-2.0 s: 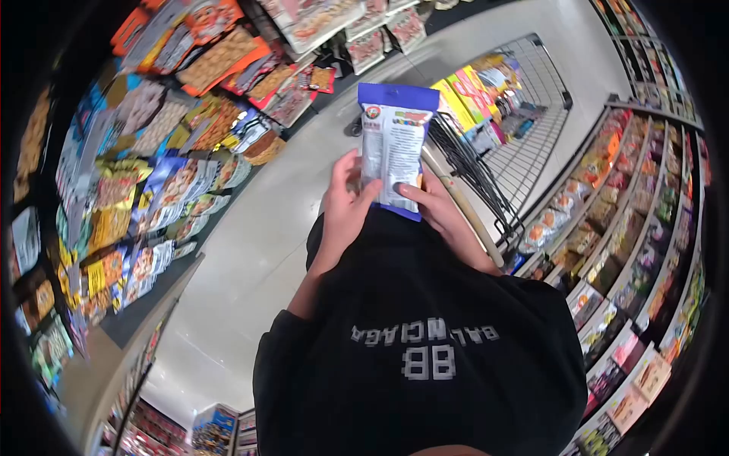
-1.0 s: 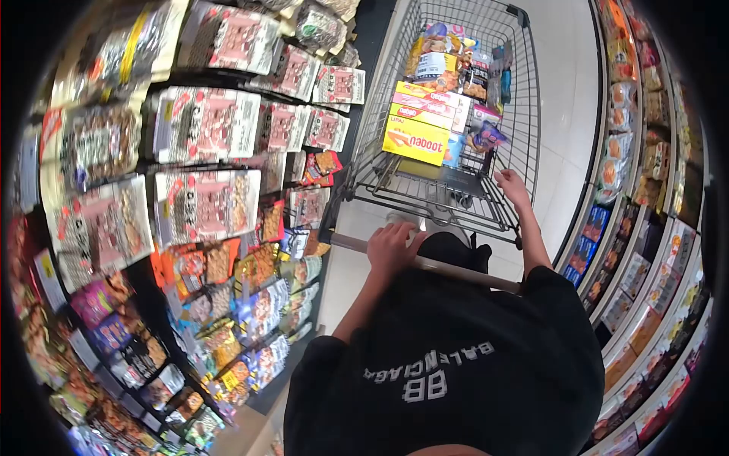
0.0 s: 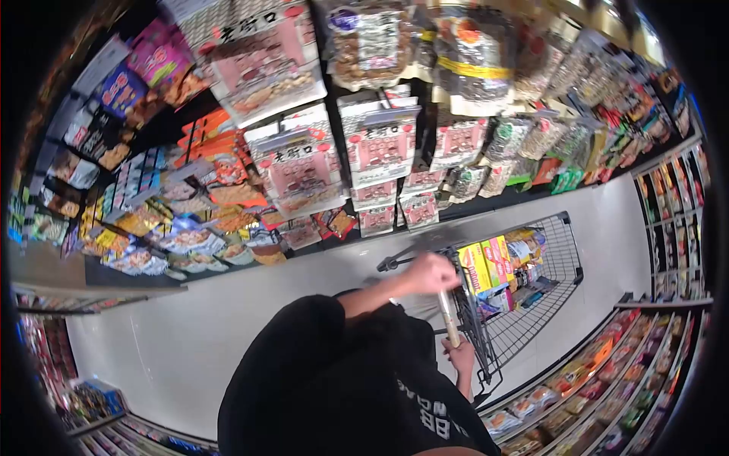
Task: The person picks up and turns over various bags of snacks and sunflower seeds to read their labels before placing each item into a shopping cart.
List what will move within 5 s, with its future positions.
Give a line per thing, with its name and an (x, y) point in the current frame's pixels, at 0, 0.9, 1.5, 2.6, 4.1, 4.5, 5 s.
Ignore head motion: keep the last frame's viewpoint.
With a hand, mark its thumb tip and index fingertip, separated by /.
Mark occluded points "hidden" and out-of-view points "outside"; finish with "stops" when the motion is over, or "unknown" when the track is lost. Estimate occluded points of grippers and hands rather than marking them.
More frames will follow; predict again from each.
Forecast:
wire shopping cart: (509, 291) (542, 272) (533, 283) (519, 292) stops
white and pink peanut bag: (260, 59) (268, 60) (227, 108) (449, 298) (450, 308) (437, 315) (451, 316)
left hand: (456, 281)/(447, 280) (256, 78)/(230, 73) (186, 124)/(182, 119) (412, 317)/(410, 299) (422, 380)/(438, 362) (398, 330)/(403, 304) (417, 331)/(422, 309)
right hand: (443, 341)/(448, 342) (492, 313)/(501, 313) (492, 313)/(501, 311) (466, 338)/(480, 306) (456, 349)/(451, 328) (460, 347)/(444, 330) (469, 348)/(455, 331)

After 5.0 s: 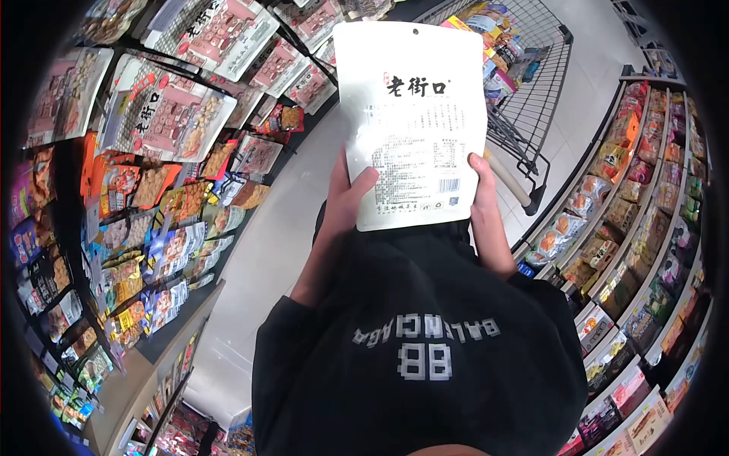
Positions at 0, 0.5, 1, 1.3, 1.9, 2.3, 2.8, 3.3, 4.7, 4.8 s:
wire shopping cart: (509, 93) (509, 93) (509, 93) (509, 93) (509, 93) (509, 93) (487, 61) (484, 78) stops
white and pink peanut bag: (412, 125) (478, 85) (481, 46) (452, 49) (443, 53) stops
orange noodle snack bag: hidden hidden hidden hidden (129, 189) (127, 185) (127, 205) (186, 209) (275, 161) (266, 156)
left hand: (374, 171)/(367, 139) (376, 118)/(403, 98) (347, 160)/(360, 151) (335, 185)/(344, 174) (176, 214)/(173, 217) (127, 200)/(121, 211) (127, 215)/(127, 215) (178, 222)/(180, 217) (237, 169)/(260, 153) (232, 169)/(255, 152)
right hand: (468, 156)/(441, 144) (507, 127)/(494, 111) (487, 54)/(489, 54) (454, 58)/(451, 67) (489, 59)/(485, 56) (445, 100)/(445, 93) (408, 122)/(429, 113) (375, 118)/(384, 102) (313, 159)/(317, 138) (308, 163)/(310, 133)

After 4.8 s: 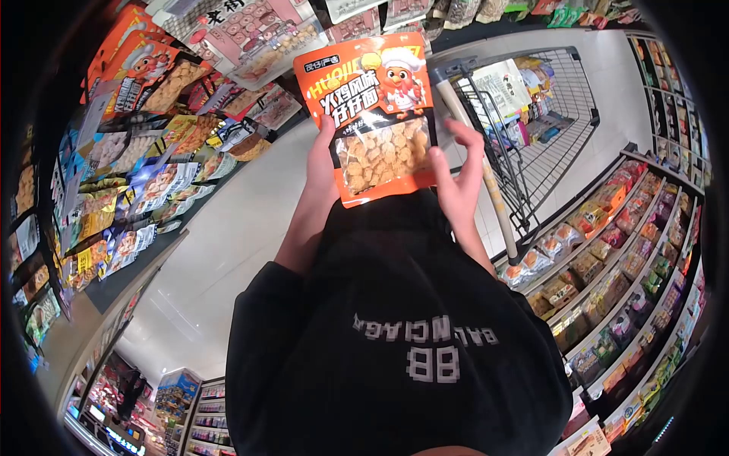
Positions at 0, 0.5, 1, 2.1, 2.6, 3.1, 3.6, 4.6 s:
wire shopping cart: (522, 123) (522, 123) (522, 123) (522, 123) (522, 123) (522, 123) (522, 123) (561, 120)
orange noodle snack bag: (370, 120) (413, 89) (392, 101) (398, 110) (530, 101) (574, 149) (583, 147) (622, 105)
left hand: (326, 116)/(354, 109) (382, 182)/(360, 98) (331, 126)/(355, 114) (337, 137)/(355, 141) (488, 177)/(439, 95) (502, 119)/(510, 125) (535, 145)/(528, 129) (523, 154)/(514, 147)
right hand: (434, 151)/(452, 126) (441, 143)/(436, 115) (451, 148)/(437, 120) (450, 150)/(436, 129) (502, 171)/(506, 127) (564, 169)/(575, 147) (565, 161)/(561, 150) (562, 157)/(556, 153)

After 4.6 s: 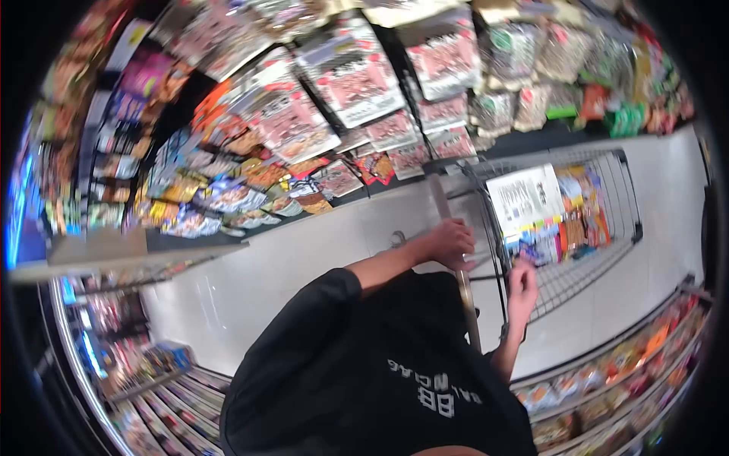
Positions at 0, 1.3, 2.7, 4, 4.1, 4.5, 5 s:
wire shopping cart: (552, 234) (574, 220) stops
clear and cream bag of brown nuts: outside outside outside (440, 122) (454, 133) (465, 156) (455, 158)
left hand: (471, 260)/(458, 251) (350, 116)/(339, 112) (255, 9)/(250, 14) (411, 127)/(415, 114) (424, 140)/(429, 125) (438, 152)/(448, 137) (430, 156)/(439, 148)
right hand: (517, 270)/(515, 265) (601, 450)/(640, 440) unknown

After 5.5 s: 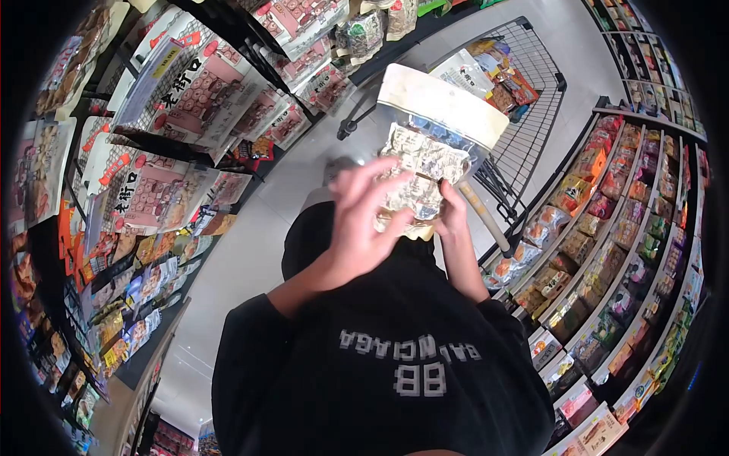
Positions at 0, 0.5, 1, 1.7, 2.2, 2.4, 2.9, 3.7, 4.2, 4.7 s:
wire shopping cart: (490, 114) (490, 114) (490, 114) (490, 114) (490, 114) (490, 114) (498, 112) (521, 96) (532, 103) (530, 102)
clear and cream bag of brown nuts: (427, 154) (407, 162) (406, 159) (443, 147) (474, 122) (501, 130) (562, 104) (533, 86) stops
left hand: (407, 212)/(405, 173) (375, 183)/(372, 160) (371, 186)/(369, 153) (400, 168)/(384, 137) (466, 160)/(451, 122) (482, 163)/(470, 130) (482, 165)/(473, 149) (478, 164)/(475, 167) (375, 69)/(376, 70) (190, 125)/(193, 139)
right hand: (441, 182)/(417, 164) (436, 190)/(405, 163) (437, 191)/(403, 157) (459, 168)/(434, 151) (521, 169)/(533, 143) (525, 174)/(522, 149) (558, 117)/(557, 116) (527, 125)/(520, 122) (494, 191)/(495, 168) (492, 181)/(501, 166)

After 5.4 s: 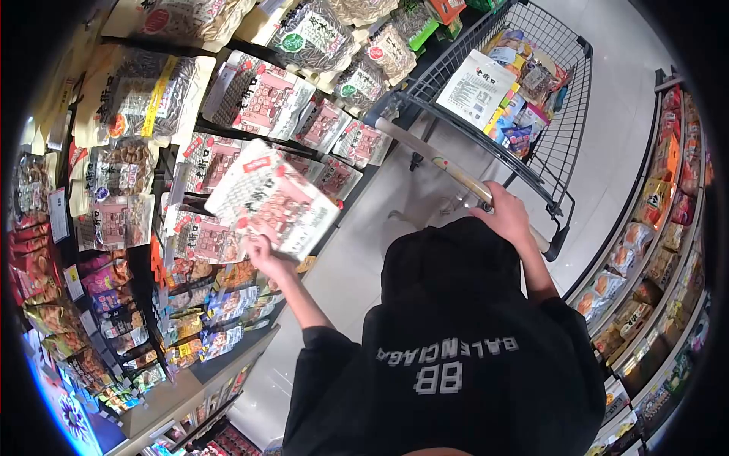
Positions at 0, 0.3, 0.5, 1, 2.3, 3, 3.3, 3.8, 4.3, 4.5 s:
wire shopping cart: (501, 108) (488, 122) (507, 112) stops
white and pink sunflower seed bag: (273, 203) (352, 185) (380, 168) (429, 148) (431, 148) (461, 164) (465, 164) (442, 152) (517, 105) (529, 78)
left hand: (266, 234)/(259, 235) (317, 220)/(320, 208) (334, 197)/(338, 180) (379, 184)/(380, 179) (392, 180)/(428, 161) (393, 182)/(436, 172) (401, 178)/(441, 173) (425, 212)/(425, 157) (483, 252)/(493, 211) (456, 177)/(450, 151)
right hand: (475, 211)/(486, 187) (457, 203)/(459, 172) (433, 204)/(429, 164) (471, 177)/(462, 157) (423, 275)/(410, 221) (504, 192)/(507, 160) (508, 189)/(511, 161) (447, 242)/(468, 166) (536, 156)/(524, 137) (546, 99)/(538, 93)

